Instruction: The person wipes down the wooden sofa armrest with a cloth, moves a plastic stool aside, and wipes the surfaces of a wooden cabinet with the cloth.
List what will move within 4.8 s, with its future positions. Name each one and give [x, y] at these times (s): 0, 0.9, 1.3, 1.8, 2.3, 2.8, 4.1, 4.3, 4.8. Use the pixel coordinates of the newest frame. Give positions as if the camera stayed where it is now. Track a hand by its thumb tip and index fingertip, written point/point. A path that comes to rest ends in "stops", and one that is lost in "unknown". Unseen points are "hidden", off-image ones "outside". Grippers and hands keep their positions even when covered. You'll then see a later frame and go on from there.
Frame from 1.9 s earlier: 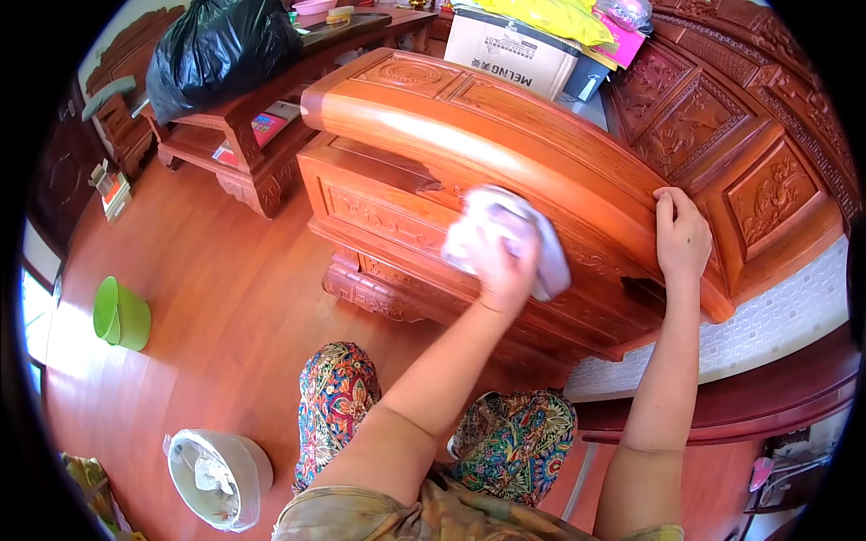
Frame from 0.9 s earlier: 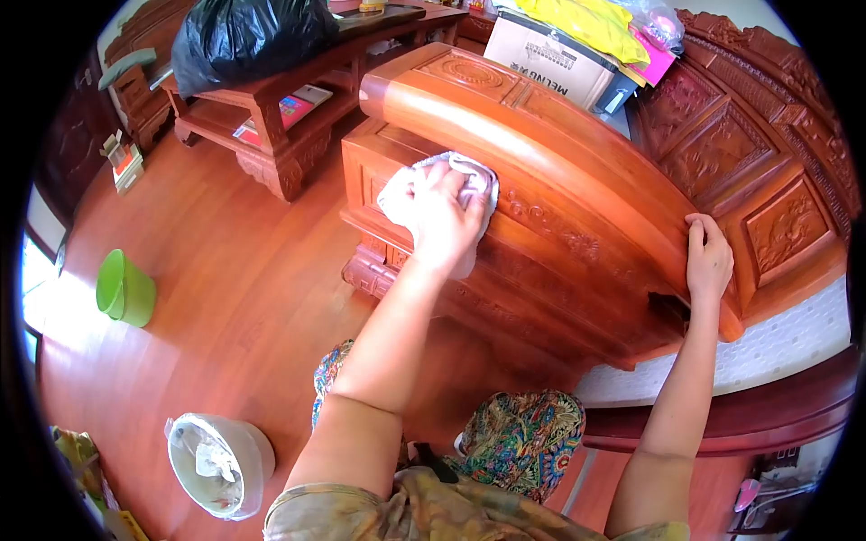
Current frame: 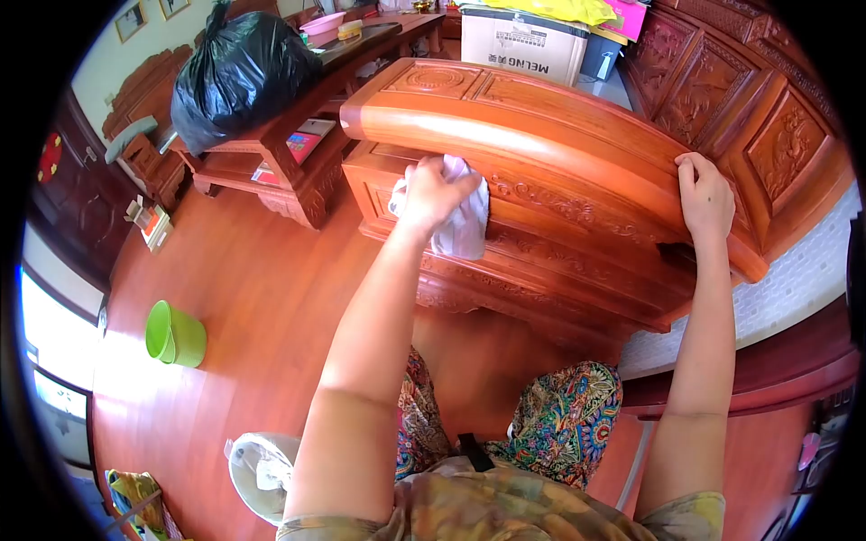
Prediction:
left hand: [479, 182]/[459, 169] [474, 177]/[452, 155] [456, 167]/[437, 162] [461, 180]/[441, 163] [462, 179]/[451, 147] [461, 177]/[448, 152] [471, 175]/[447, 145] stops

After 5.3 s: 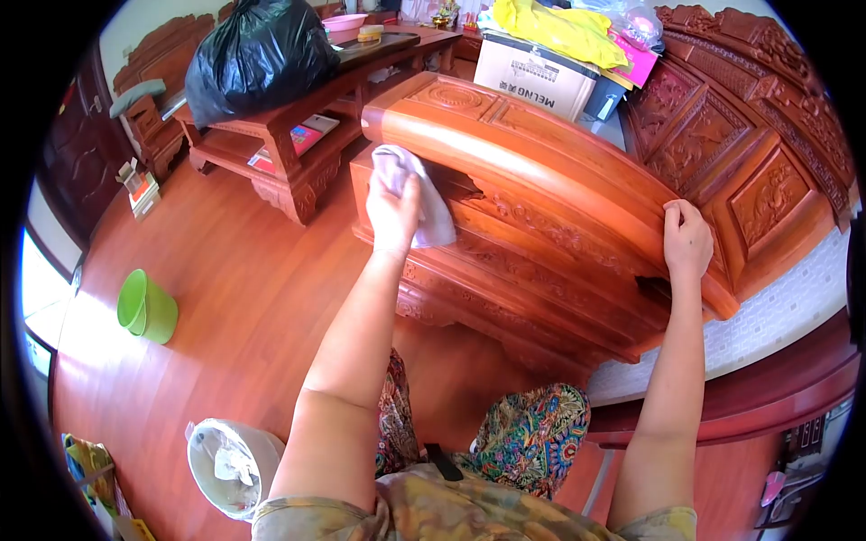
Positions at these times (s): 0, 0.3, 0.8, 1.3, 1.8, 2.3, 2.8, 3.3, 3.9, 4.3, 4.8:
white cloth: [413, 197] [422, 201] [432, 202] [432, 193] [423, 187] [410, 189] [402, 194] [389, 189] [373, 189] [374, 183] [427, 205]
left hand: [416, 177]/[403, 166] [451, 203]/[453, 181] [466, 182]/[463, 183] [470, 161]/[470, 150] [463, 163]/[462, 149] [444, 163]/[441, 151] [430, 175]/[425, 168] [417, 179]/[412, 167] [391, 152]/[382, 152] [395, 151]/[387, 150] [446, 182]/[436, 178]

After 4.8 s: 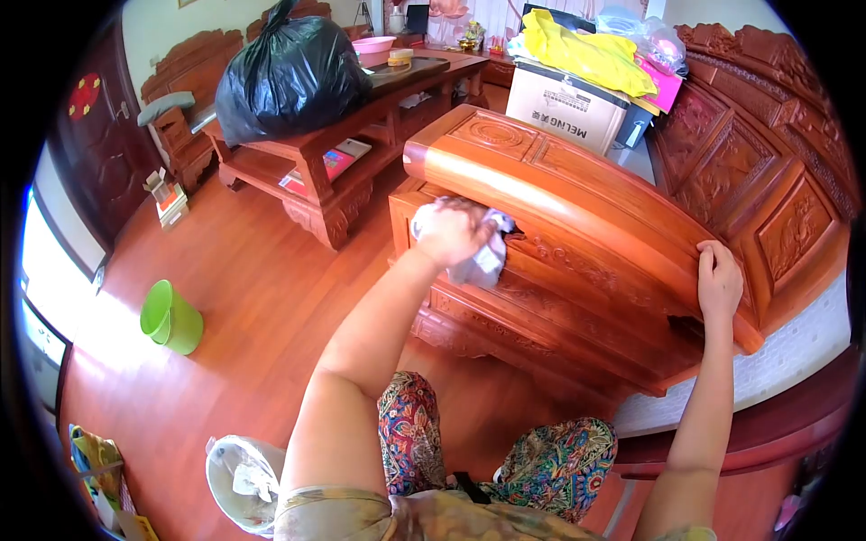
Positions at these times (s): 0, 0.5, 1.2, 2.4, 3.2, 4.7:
white cloth: [468, 243] [415, 220] [418, 220] [417, 225] [416, 218] [479, 266]
left hand: [487, 222]/[477, 216] [436, 175]/[423, 177] [436, 178]/[427, 177] [419, 188]/[416, 183] [412, 176]/[412, 176] [484, 259]/[449, 245]

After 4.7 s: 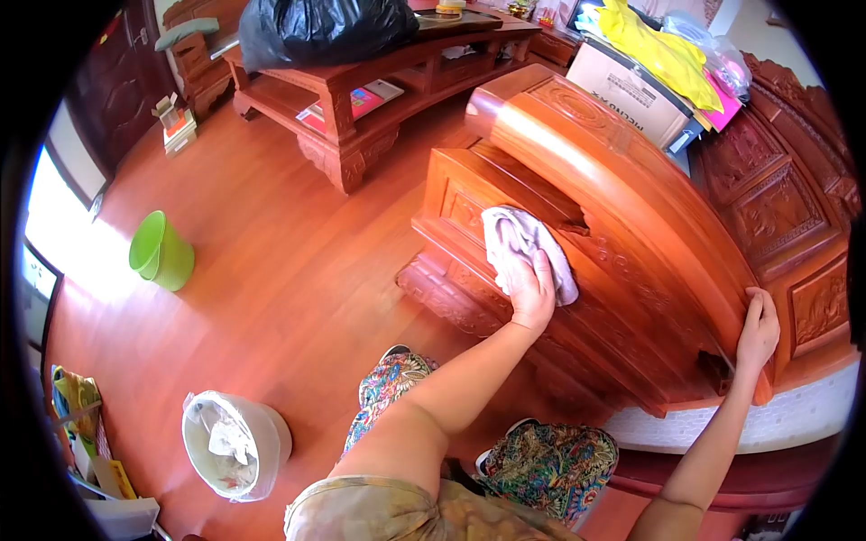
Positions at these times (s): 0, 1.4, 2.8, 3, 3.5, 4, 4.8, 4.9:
white cloth: [525, 252] [463, 223] [434, 213] [465, 225] [478, 230] [439, 203] [433, 214] [435, 214]
left hand: [533, 245]/[495, 220] [442, 206]/[417, 203] [430, 195]/[404, 193] [451, 215]/[439, 200] [468, 204]/[437, 195] [420, 196]/[428, 184] [415, 198]/[404, 194] [417, 201]/[408, 197]

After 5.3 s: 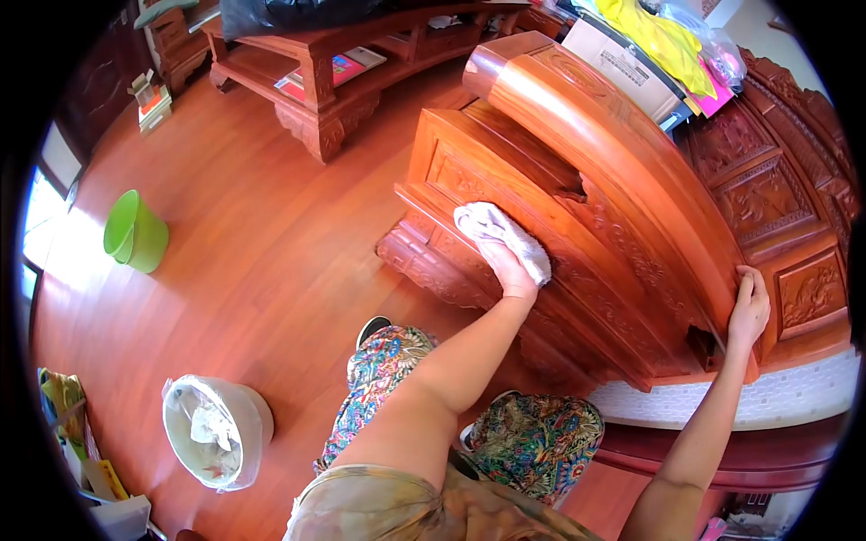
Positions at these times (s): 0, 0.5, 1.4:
white cloth: [502, 238] [428, 191] [532, 270]
left hand: [474, 226]/[475, 209] [403, 170]/[393, 169] [511, 249]/[494, 238]

